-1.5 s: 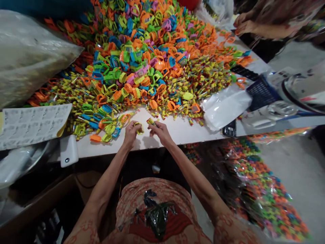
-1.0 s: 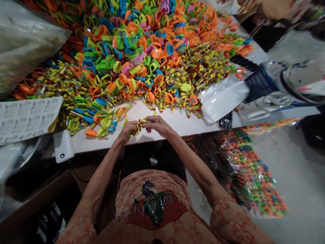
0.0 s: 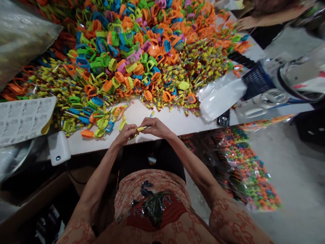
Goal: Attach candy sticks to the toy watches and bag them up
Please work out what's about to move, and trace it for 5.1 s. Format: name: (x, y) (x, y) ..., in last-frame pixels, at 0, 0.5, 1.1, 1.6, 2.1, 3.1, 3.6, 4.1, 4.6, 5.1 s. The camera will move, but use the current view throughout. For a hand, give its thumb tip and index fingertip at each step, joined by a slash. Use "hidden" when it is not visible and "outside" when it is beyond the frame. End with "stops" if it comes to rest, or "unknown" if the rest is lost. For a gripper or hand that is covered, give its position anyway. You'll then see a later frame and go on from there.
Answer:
orange toy watch: hidden hidden (151, 112) (142, 125) (144, 132) (146, 134) hidden hidden hidden hidden
yellow wrapped candy stick: hidden (152, 116) (161, 111) (154, 119) (150, 129) (150, 132) hidden hidden hidden hidden
left hand: (137, 132)/(137, 134) (139, 105)/(142, 101) (148, 112)/(146, 113) (144, 123)/(144, 119) (147, 133)/(147, 133) (149, 136)/(146, 139) (123, 117)/(120, 115) (117, 116)/(121, 112) (123, 92)/(116, 81) (127, 101)/(126, 96)
right hand: (139, 133)/(139, 132) (154, 114)/(154, 115) (158, 112)/(156, 111) (151, 120)/(149, 118) (151, 130)/(148, 129) (150, 134)/(147, 134) (147, 115)/(149, 111) (153, 116)/(152, 114) stops

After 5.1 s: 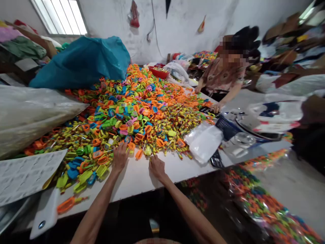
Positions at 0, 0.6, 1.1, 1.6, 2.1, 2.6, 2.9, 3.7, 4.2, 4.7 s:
yellow-green toy watch: hidden (138, 168) (138, 171) (139, 183) (137, 186) (119, 167) hidden hidden hidden hidden
yellow wrapped candy stick: (153, 155) (146, 162) (144, 170) (143, 176) (142, 179) (126, 164) hidden hidden hidden hidden
orange toy watch: hidden (141, 158) (141, 158) (141, 158) (141, 158) (141, 158) (140, 156) (139, 175) (139, 180) (138, 180)
left hand: (128, 149)/(128, 144) (138, 161)/(139, 165) (145, 174)/(141, 171) (140, 178)/(141, 178) (142, 180)/(140, 182) (129, 166)/(126, 163) (142, 160)/(141, 157) (140, 172)/(139, 171) (140, 178)/(141, 179) (142, 179)/(142, 181)
right hand: (152, 161)/(150, 160) (142, 164)/(142, 163) (143, 170)/(143, 168) (143, 177)/(141, 178) (142, 179)/(141, 181) (149, 159)/(149, 156) (159, 155)/(157, 151) (143, 171)/(143, 169) (144, 174)/(143, 171) (142, 174)/(143, 175)

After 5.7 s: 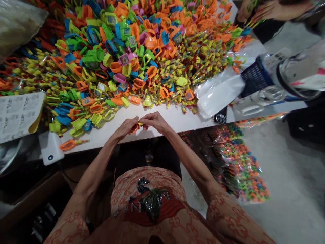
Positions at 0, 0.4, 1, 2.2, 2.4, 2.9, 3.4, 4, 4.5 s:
orange toy watch: (134, 128) (135, 128) (127, 120) (118, 119) (118, 119) (118, 119) hidden hidden hidden
yellow wrapped candy stick: (141, 124) (142, 124) (134, 118) hidden hidden hidden hidden hidden hidden
yellow-green toy watch: (147, 102) (147, 102) (147, 102) (139, 121) (139, 123) (138, 125) (124, 121) hidden hidden
yellow wrapped candy stick: hidden hidden hidden (145, 117) (144, 119) (143, 123) (130, 119) hidden hidden
yellow-green toy watch: (125, 102) (125, 102) (125, 102) (125, 102) (125, 102) (125, 102) (125, 102) (126, 100) (131, 122)
yellow wrapped candy stick: hidden hidden hidden hidden hidden hidden hidden (145, 98) (139, 122)
left hand: (140, 116)/(138, 130) (141, 116)/(139, 130) (133, 123)/(128, 123) (145, 122)/(140, 119) (146, 123)/(142, 119) (144, 126)/(142, 123) (129, 123)/(127, 121) (129, 103)/(126, 103) (133, 119)/(132, 119)
right hand: (139, 121)/(139, 124) (140, 122)/(140, 124) (144, 114)/(143, 114) (145, 117)/(145, 120) (143, 119)/(143, 122) (141, 123)/(144, 124) (137, 114)/(139, 117) (142, 105)/(142, 104) (138, 122)/(139, 119)

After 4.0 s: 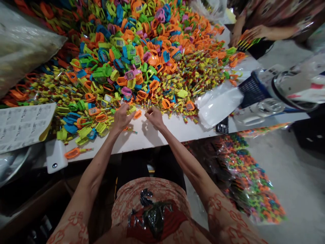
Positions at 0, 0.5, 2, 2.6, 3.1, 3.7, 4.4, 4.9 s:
yellow-green toy watch: (131, 110) (136, 131) (128, 131) hidden hidden hidden hidden hidden
yellow wrapped candy stick: (149, 108) (143, 131) (134, 128) hidden hidden hidden hidden hidden
orange toy watch: (137, 115) (137, 115) (137, 115) (143, 117) (144, 136) (143, 140) (141, 138) (125, 127)
yellow wrapped candy stick: hidden hidden hidden (147, 116) (149, 128) (147, 131) (146, 133) (134, 124)
left hand: (134, 113)/(130, 113) (137, 129)/(136, 129) (132, 130)/(130, 130) (140, 119)/(140, 118) (142, 131)/(143, 131) (142, 136)/(144, 137) (141, 139)/(142, 140) (129, 129)/(128, 131)
right hand: (146, 115)/(146, 114) (142, 132)/(143, 128) (143, 127)/(142, 121) (146, 117)/(146, 117) (147, 128)/(147, 128) (146, 131)/(145, 132) (146, 133)/(145, 136) (142, 122)/(142, 120)

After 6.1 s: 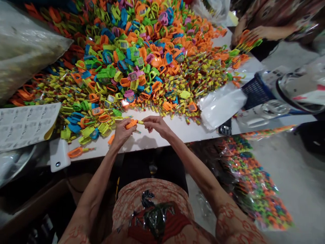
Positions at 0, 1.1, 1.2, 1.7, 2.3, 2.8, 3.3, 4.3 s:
orange toy watch: (131, 124) (135, 130) (135, 130) (140, 133) (139, 139) hidden hidden hidden
yellow wrapped candy stick: (141, 123) (144, 124) (143, 125) (145, 129) (144, 135) hidden hidden hidden
green toy watch: hidden hidden hidden (117, 112) (117, 112) (116, 110) (116, 108) (138, 131)
left hand: (137, 126)/(134, 128) (142, 129)/(137, 126) (142, 129)/(137, 124) (144, 133)/(143, 129) (142, 138)/(141, 139) (126, 121)/(127, 114) (117, 112)/(115, 111) (138, 133)/(140, 131)
right hand: (144, 124)/(142, 123) (144, 125)/(144, 127) (144, 126)/(143, 128) (146, 130)/(145, 132) (146, 135)/(145, 137) (157, 113)/(158, 114) (161, 118)/(159, 115) (144, 126)/(144, 125)

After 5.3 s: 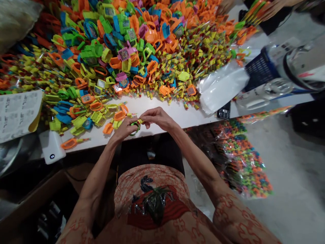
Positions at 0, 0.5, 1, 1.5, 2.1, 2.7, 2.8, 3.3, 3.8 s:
orange toy watch: hidden hidden hidden hidden (128, 112) (136, 116) (137, 116) (139, 125) (140, 128)
yellow wrapped candy stick: hidden hidden hidden hidden (143, 105) (144, 110) (146, 113) (152, 120) (153, 120)
left hand: (136, 129)/(135, 129) (141, 124)/(134, 131) (115, 104)/(114, 105) (117, 94)/(118, 88) (127, 108)/(126, 106) (138, 111)/(137, 111) (139, 113)/(139, 110) (141, 124)/(142, 126) (143, 127)/(141, 129)
right hand: (141, 119)/(139, 121) (141, 122)/(139, 124) (144, 98)/(144, 97) (142, 92)/(138, 91) (141, 102)/(140, 101) (141, 112)/(143, 111) (140, 115)/(143, 115) (150, 124)/(148, 121) (152, 126)/(150, 124)

